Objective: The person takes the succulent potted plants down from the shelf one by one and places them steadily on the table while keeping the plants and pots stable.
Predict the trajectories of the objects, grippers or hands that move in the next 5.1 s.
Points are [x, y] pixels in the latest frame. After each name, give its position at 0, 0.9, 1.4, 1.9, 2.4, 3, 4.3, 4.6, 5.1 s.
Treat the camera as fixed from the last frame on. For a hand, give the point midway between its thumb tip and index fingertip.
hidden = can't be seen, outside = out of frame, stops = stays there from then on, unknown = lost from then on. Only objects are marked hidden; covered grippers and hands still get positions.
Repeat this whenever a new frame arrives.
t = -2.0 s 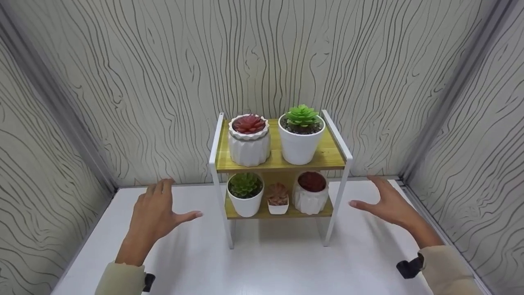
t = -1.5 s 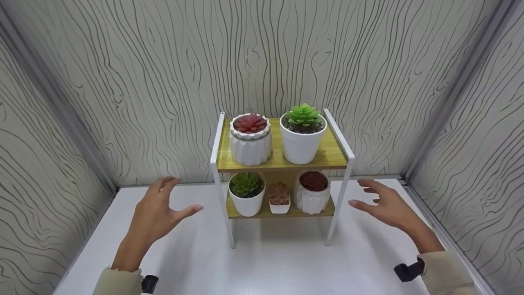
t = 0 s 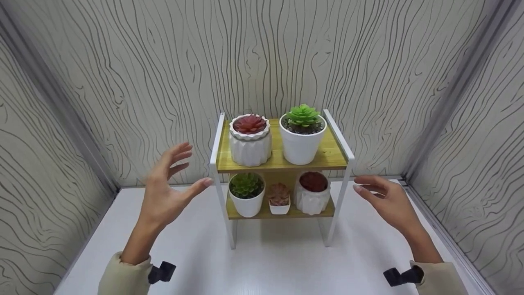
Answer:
left hand: [207, 168] [220, 155] [234, 146] [248, 136] [254, 135] [263, 139] [269, 142] [266, 142] [264, 145]
right hand: [361, 191] [356, 191] [353, 189] [354, 186] [353, 187] stops

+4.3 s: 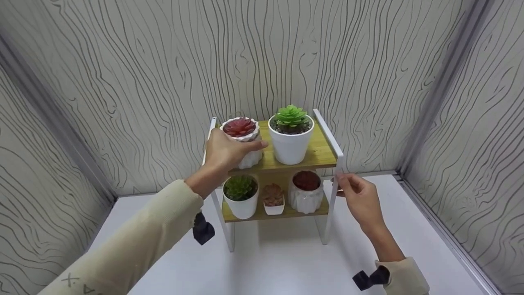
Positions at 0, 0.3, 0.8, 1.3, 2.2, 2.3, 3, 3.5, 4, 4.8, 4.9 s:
red succulent in white ribbed pot: [242, 143] [243, 142] [243, 143] [242, 142] [241, 141] [241, 140] [234, 138] [231, 142] [231, 151] [241, 172] [242, 175]
left hand: [259, 144] [257, 144] [255, 147] [254, 145] [253, 144] [252, 143] [246, 140] [247, 145] [246, 156] [260, 176] [260, 179]

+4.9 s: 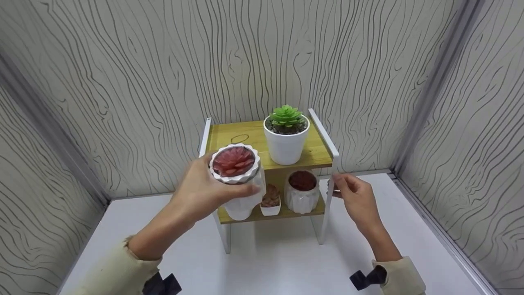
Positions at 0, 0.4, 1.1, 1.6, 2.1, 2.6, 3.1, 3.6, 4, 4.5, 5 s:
red succulent in white ribbed pot: [237, 176] [237, 184] [242, 201] [241, 210] [239, 219] [232, 224] [227, 227] [217, 232] [211, 235] [205, 237] [202, 238]
left hand: [256, 180] [255, 188] [261, 205] [260, 213] [256, 225] [249, 230] [243, 232] [234, 236] [228, 239] [222, 240] [217, 241]

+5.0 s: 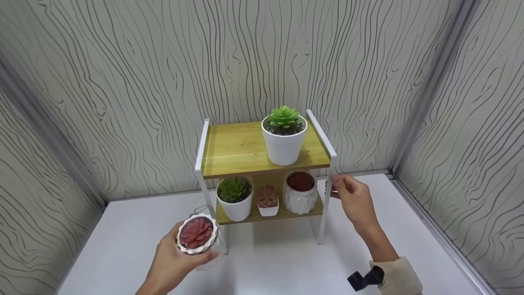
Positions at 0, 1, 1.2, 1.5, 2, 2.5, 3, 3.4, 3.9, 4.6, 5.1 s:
red succulent in white ribbed pot: [200, 238] [194, 235] [193, 234] [193, 231] [193, 226] [194, 222] [198, 219] [198, 220] [198, 220] [203, 222] [204, 223]
left hand: [215, 242] [207, 237] [205, 236] [204, 233] [202, 227] [202, 224] [204, 221] [204, 222] [203, 225] [209, 226] [209, 227]

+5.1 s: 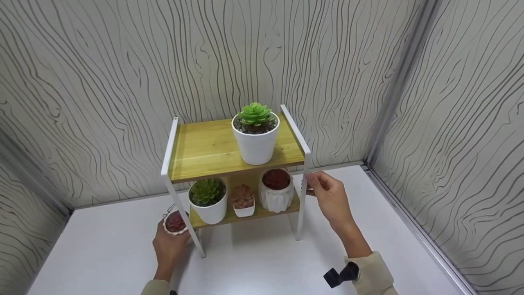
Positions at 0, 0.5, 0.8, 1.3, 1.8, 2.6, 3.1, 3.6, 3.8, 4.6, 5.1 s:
left hand: [185, 230] [185, 230] [186, 230] [185, 230] [182, 231] [180, 232] [182, 229] [184, 223] [186, 221] [184, 213] [184, 209]
right hand: [310, 185] [310, 185] [311, 186] [311, 186] [310, 186] [311, 186] [311, 187] [313, 185] [321, 180] [338, 166] [323, 162]

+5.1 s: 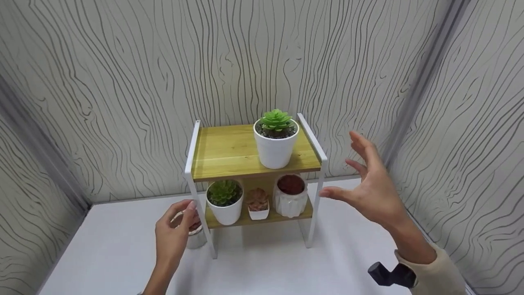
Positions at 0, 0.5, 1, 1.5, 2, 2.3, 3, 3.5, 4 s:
right hand: [340, 169] [316, 155] [307, 148] [298, 142] [289, 143] [283, 145] stops

